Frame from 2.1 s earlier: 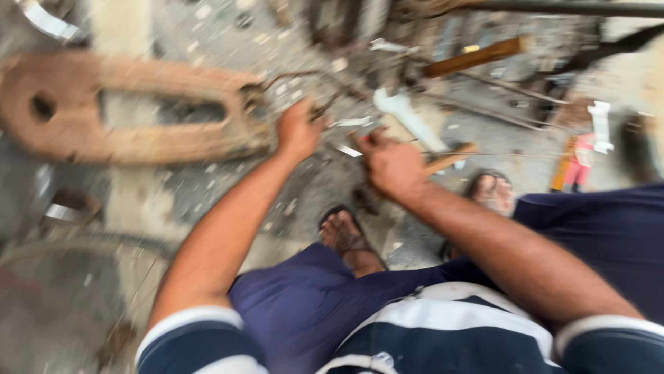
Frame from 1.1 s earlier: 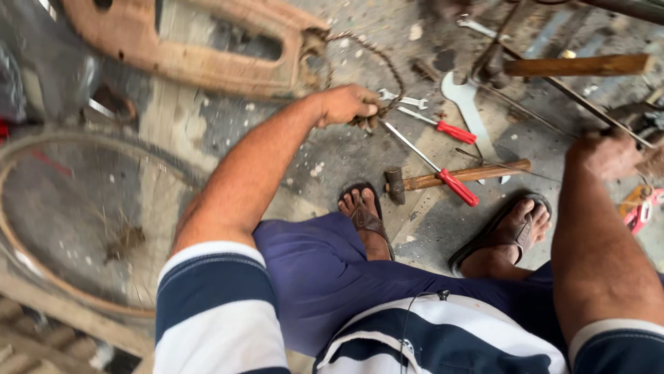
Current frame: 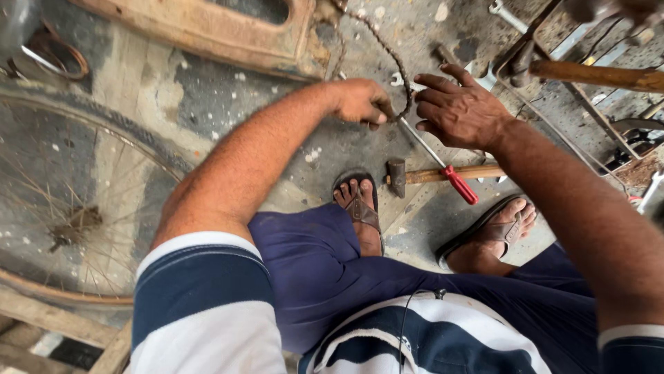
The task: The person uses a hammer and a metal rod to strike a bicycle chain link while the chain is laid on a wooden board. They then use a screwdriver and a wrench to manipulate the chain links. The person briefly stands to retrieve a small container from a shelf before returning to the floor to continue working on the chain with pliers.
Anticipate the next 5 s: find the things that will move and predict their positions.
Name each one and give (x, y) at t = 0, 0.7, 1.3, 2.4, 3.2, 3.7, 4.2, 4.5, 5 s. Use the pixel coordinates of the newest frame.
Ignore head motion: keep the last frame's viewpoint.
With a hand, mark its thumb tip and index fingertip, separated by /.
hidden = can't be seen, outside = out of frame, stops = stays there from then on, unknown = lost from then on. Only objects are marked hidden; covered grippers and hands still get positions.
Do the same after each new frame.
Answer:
rusty bicycle chain: (394, 58) (417, 73) (426, 63) (419, 50) (423, 74) (430, 61) (427, 70) (423, 69) (427, 72)
left hand: (387, 123)/(392, 120) (396, 115)/(390, 115) (391, 94)/(390, 94) (392, 94)/(396, 92) (392, 107)/(376, 116) (400, 103)/(395, 101) (394, 103)/(386, 101) (392, 101)/(382, 102) (389, 100)/(380, 98)
right hand: (418, 126)/(420, 110) (407, 122)/(422, 124) (430, 102)/(440, 88) (411, 100)/(416, 89) (415, 118)/(407, 103) (425, 102)/(422, 94) (413, 106)/(422, 101) (410, 107)/(419, 99) (410, 131)/(419, 119)

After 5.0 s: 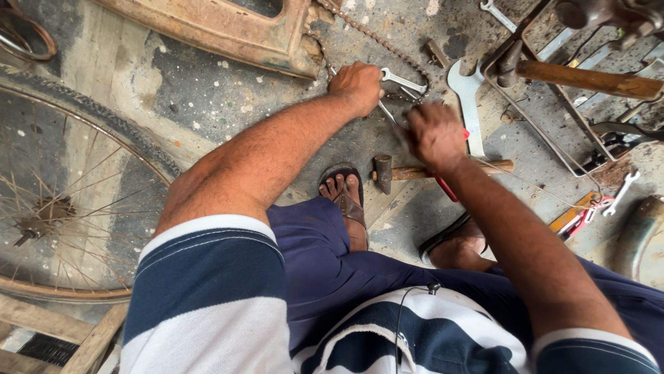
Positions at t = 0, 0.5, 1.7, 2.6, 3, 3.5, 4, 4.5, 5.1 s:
rusty bicycle chain: (417, 69) (394, 51) (382, 59) (382, 59) hidden hidden hidden hidden hidden
short dark metal punch: (403, 135) (446, 171) hidden hidden hidden hidden hidden hidden hidden
left hand: (378, 95)/(369, 92) (385, 90)/(378, 72) (508, 366)/(508, 336) outside unknown
right hand: (399, 128)/(407, 116) (462, 186)/(446, 165) outside unknown

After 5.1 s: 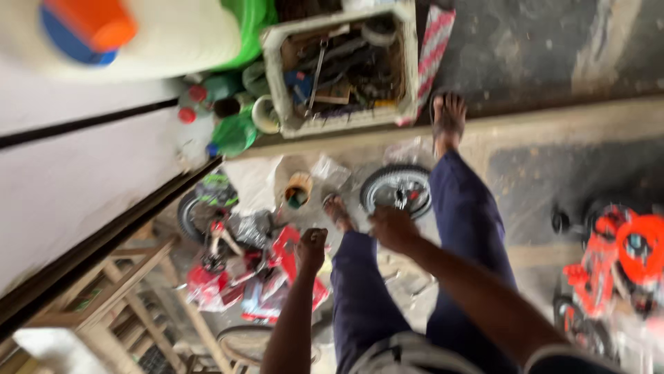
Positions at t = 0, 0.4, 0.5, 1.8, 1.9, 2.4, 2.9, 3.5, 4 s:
thin metal rod: hidden hidden hidden hidden hidden (487, 369) (452, 360) outside outside
left hand: (326, 228)/(323, 230) (384, 101)/(382, 97) (391, 89)/(388, 84) (344, 313)/(321, 304) (338, 326)/(315, 314) outside/(477, 361) (449, 366)/(450, 353) outside outside
right hand: (372, 230)/(373, 219) (380, 215)/(383, 205) (385, 224)/(390, 218) outside/(444, 371) outside outside outside outside outside

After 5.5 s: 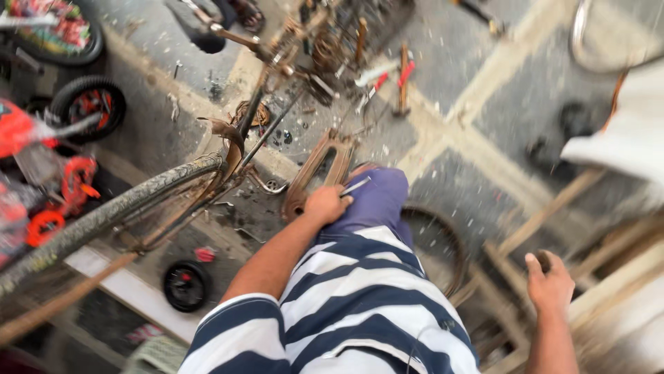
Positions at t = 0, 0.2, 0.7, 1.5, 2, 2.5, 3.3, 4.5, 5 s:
rusty bicycle chain: (371, 125) (371, 125) (371, 125) (371, 125) (371, 125) (371, 125) (359, 93) (358, 97) (358, 99)
thin metal rod: (355, 186) (383, 169) (432, 147) (380, 99) (360, 82) (370, 89) (367, 99) (367, 105) hidden
short dark metal punch: (543, 261) (551, 219) (566, 145) hidden hidden hidden hidden hidden hidden
left hand: (351, 200)/(343, 194) (379, 181)/(370, 178) (440, 164)/(421, 162) (446, 167)/(447, 169) (371, 92)/(371, 90) (370, 116)/(363, 111) (367, 113)/(367, 110) (370, 110)/(364, 110) (369, 109)/(368, 105)
right hand: (526, 255)/(539, 251) (535, 221)/(548, 213) (545, 149)/(555, 145) (484, 94)/(487, 92) (359, 89)/(360, 87) (371, 88)/(369, 88) (366, 103)/(363, 103) (374, 99)/(367, 104) (400, 102)/(394, 102)

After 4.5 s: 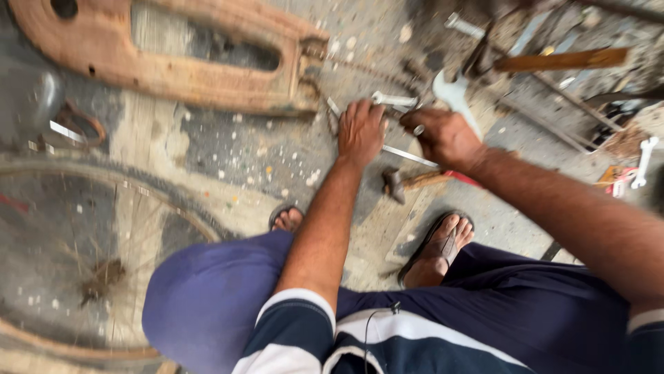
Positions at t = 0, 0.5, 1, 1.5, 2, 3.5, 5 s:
rusty bicycle chain: (407, 87) (440, 85) (413, 89) (407, 92) (410, 98) (496, 108) (463, 96)
small wooden-handled hammer: (421, 181) (435, 174) (426, 185) (492, 150) (476, 155) (478, 173) (478, 173)
thin metal rod: (405, 123) hidden hidden hidden hidden (378, 29) (387, 199)
left hand: (386, 124)/(383, 110) (387, 118)/(392, 114) (392, 122)/(395, 119) (387, 112)/(396, 112) (384, 113)/(397, 110) (395, 74)/(386, 90) (408, 129)/(394, 111)
right hand: (421, 134)/(407, 124) (410, 175)/(407, 164) (432, 196)/(430, 183) (466, 161)/(474, 131) (467, 162)/(476, 145) (441, 131)/(442, 107) (414, 115)/(416, 108)

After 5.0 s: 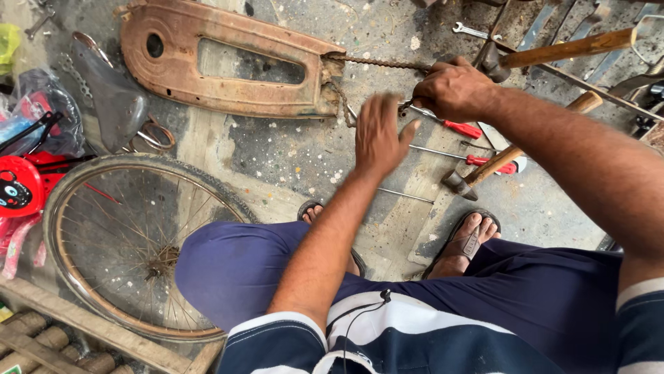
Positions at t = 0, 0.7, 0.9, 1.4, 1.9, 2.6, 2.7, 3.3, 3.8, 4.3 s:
rusty bicycle chain: (417, 66) (410, 70) (407, 68) (399, 73) (400, 67) (402, 56) (398, 54) (409, 69) (421, 82) (414, 76)
left hand: (412, 121)/(398, 105) (399, 103)/(397, 102) (397, 106)/(396, 100) (388, 98)/(390, 95) (384, 104)/(382, 102) (384, 111)/(383, 110) (383, 111)/(382, 110) (396, 122)/(396, 116) (408, 128)/(404, 124) (405, 146)/(398, 136)
right hand: (419, 110)/(422, 104) (405, 96)/(407, 94) (405, 95)/(409, 94) (400, 88)/(403, 94) (389, 97)/(397, 95) (389, 100)/(402, 100) (387, 100)/(402, 100) (408, 116)/(413, 112) (427, 121)/(431, 116) (419, 116)/(425, 107)

